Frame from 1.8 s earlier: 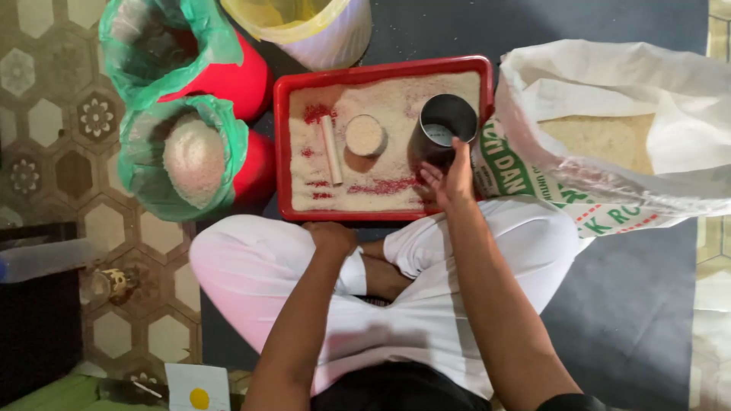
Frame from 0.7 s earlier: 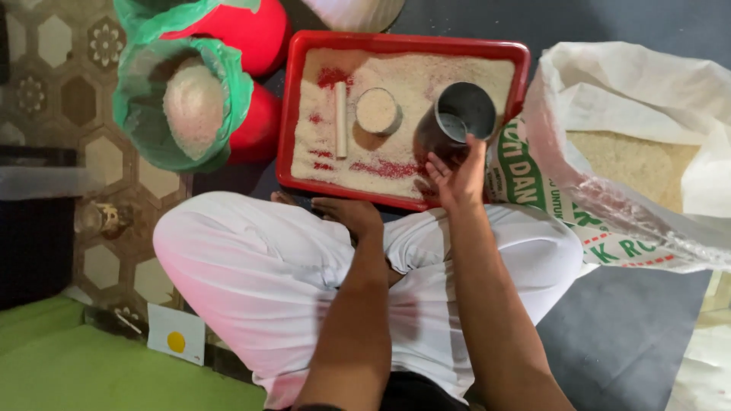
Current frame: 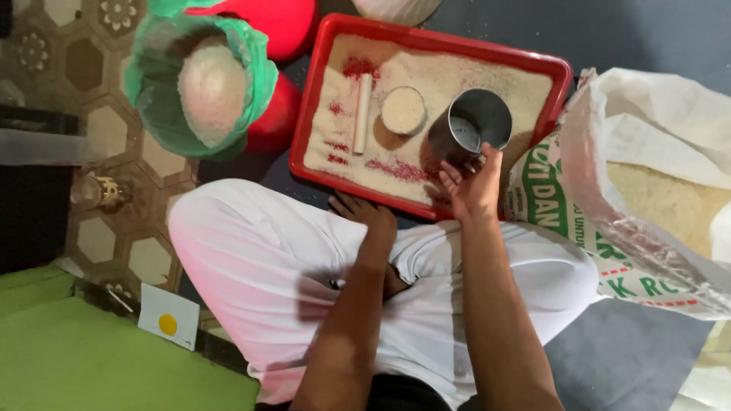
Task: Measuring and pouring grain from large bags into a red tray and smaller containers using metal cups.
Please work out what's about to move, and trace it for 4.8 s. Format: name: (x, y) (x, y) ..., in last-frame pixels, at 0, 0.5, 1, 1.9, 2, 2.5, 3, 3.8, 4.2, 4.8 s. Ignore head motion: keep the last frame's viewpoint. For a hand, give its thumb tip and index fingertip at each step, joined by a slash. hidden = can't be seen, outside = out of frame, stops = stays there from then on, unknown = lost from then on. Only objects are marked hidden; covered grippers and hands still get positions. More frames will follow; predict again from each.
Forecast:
large dark metal cup: (473, 127) (475, 125) (477, 126) (489, 137) (491, 137) (509, 145) (534, 135) (529, 126) (535, 128) (536, 126)
small shiny steel cup: (403, 112) (403, 112) (403, 112) (403, 112) (403, 112) (403, 112) (403, 112) (403, 112) (428, 100) (276, 95)
left hand: (381, 197)/(350, 187) (393, 226)/(390, 201) (418, 231)/(415, 215) (402, 209)/(370, 194) (399, 203)/(375, 189) (426, 225)/(404, 202) (423, 209)/(418, 202) (428, 173)/(394, 127) (452, 127)/(421, 73) (325, 108)/(260, 54)
right hand: (490, 136)/(467, 147) (491, 135)/(470, 147) (492, 136)/(471, 148) (507, 145)/(487, 156) (508, 146)/(488, 156) (525, 157)/(505, 165) (544, 147)/(522, 153) (552, 136)/(530, 143) (558, 138)/(536, 145) (558, 135)/(538, 148)

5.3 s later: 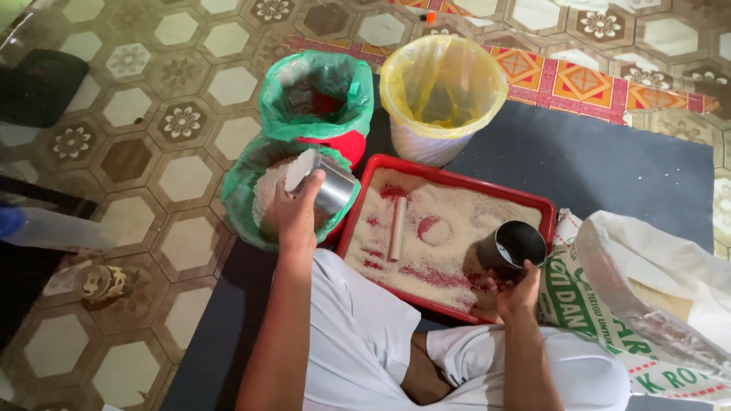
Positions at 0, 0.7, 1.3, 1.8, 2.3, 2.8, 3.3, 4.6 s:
small shiny steel cup: (322, 183) (317, 183) (311, 181) (312, 182) (308, 182) (302, 180) (301, 174) (293, 172)
left hand: (327, 167)/(292, 170) (308, 170)/(293, 179) (294, 167)/(290, 174) (292, 163)/(292, 174) (286, 163)/(288, 175) (279, 162)/(280, 170) (272, 156)/(291, 173) (258, 157)/(282, 170)

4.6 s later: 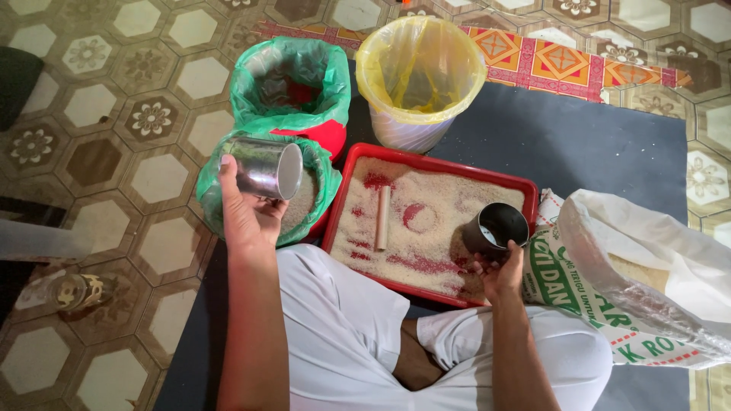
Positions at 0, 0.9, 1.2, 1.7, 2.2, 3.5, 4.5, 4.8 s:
large dark metal cup: (497, 231) (499, 230) (498, 232) (498, 231) (499, 230) (475, 207) (422, 175) (422, 175)
small shiny steel cup: (263, 168) (258, 165) (258, 168) (254, 167) (253, 168) (268, 180) (443, 233) (434, 234)
left hand: (221, 153)/(251, 166) (213, 155)/(242, 165) (212, 159)/(239, 169) (209, 161)/(229, 170) (209, 164)/(228, 172) (231, 164)/(256, 173) (461, 254)/(431, 206) (450, 255)/(421, 215)
right hand: (515, 234)/(499, 246) (516, 236)/(498, 246) (516, 237)/(498, 247) (516, 234)/(500, 245) (516, 234)/(497, 244) (487, 218)/(479, 229) (465, 223)/(454, 230) (482, 211)/(492, 193)

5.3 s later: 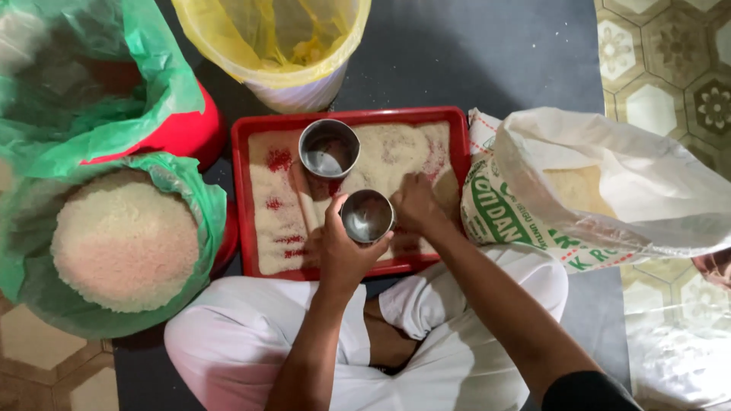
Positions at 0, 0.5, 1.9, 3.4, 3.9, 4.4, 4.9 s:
small shiny steel cup: (367, 216) (360, 221) (364, 219) (400, 197) (413, 171) (347, 138) (427, 144)
left hand: (391, 237)/(343, 194) (391, 236)/(341, 196) (390, 235)/(339, 196) (378, 206)/(378, 202) (352, 223)/(351, 204) (328, 221)/(311, 209) (345, 215)/(323, 198)
right hand: (401, 191)/(411, 179) (418, 224)/(430, 208) (409, 201)/(415, 197) (392, 216)/(416, 194) (416, 185)/(421, 186) (347, 171)/(378, 122) (415, 175)/(448, 130)

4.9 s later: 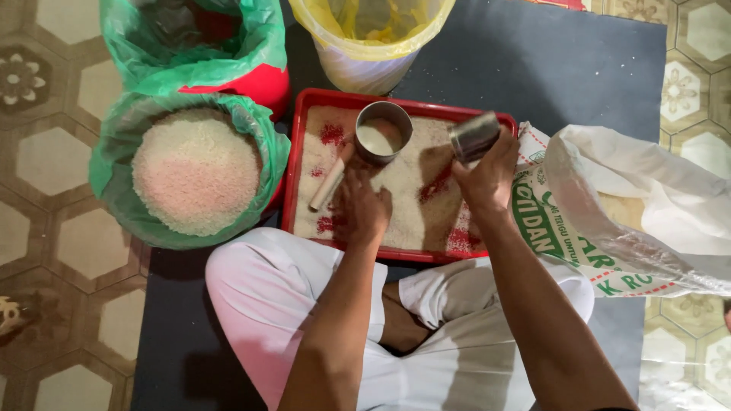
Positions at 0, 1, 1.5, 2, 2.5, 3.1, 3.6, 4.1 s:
small shiny steel cup: (474, 136) (423, 212) (418, 191) (413, 114) (467, 145) (477, 134) (428, 175) (417, 196)
wooden leveling stick: (330, 180) (330, 180) (330, 180) (336, 166) (332, 151) (325, 151) stops
left hand: (383, 192)/(365, 173) (382, 211)/(379, 203) (398, 199)/(408, 186) (336, 178)/(331, 168) (337, 168)/(323, 158) (371, 179)/(353, 154) (390, 216)/(381, 193) (390, 223)/(379, 200)
right hand: (456, 164)/(498, 125) (406, 236)/(453, 206) (419, 204)/(428, 202) (410, 146)/(439, 104) (443, 167)/(498, 141) (456, 153)/(504, 127) (428, 205)/(453, 164) (418, 224)/(439, 176)

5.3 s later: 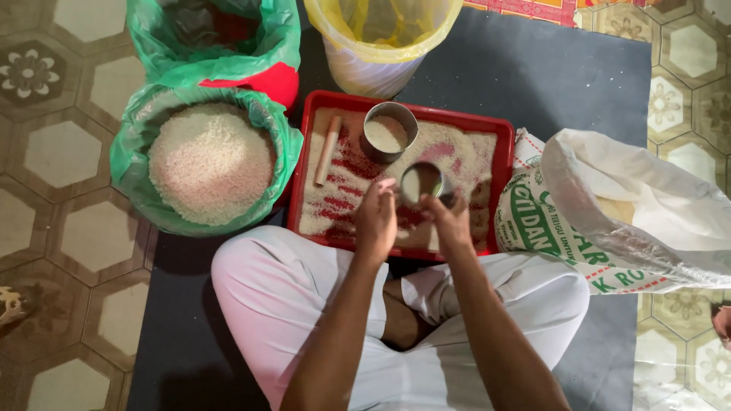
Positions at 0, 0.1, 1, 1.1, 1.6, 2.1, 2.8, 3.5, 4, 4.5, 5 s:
small shiny steel cup: (426, 185) (439, 164) (470, 164) (474, 183) (416, 224) (439, 171) (476, 104) (435, 153) (470, 174) (407, 211) (461, 154)
left hand: (389, 194)/(393, 184) (377, 194)/(378, 183) (358, 210)/(333, 199) (365, 216)/(343, 202) (397, 218)/(401, 224) (369, 190)/(373, 177) (368, 202)/(357, 194) (403, 222)/(406, 207) (356, 203)/(334, 194) (396, 212)/(401, 208) (381, 208)/(382, 199)
right hand: (425, 197)/(437, 192) (432, 183)/(467, 169) (449, 184)/(495, 147) (458, 207)/(495, 165) (398, 236)/(438, 221) (432, 188)/(456, 179) (447, 132)/(508, 100) (425, 176)/(456, 144) (451, 200)/(496, 167) (398, 231)/(425, 208) (444, 175)/(488, 159)

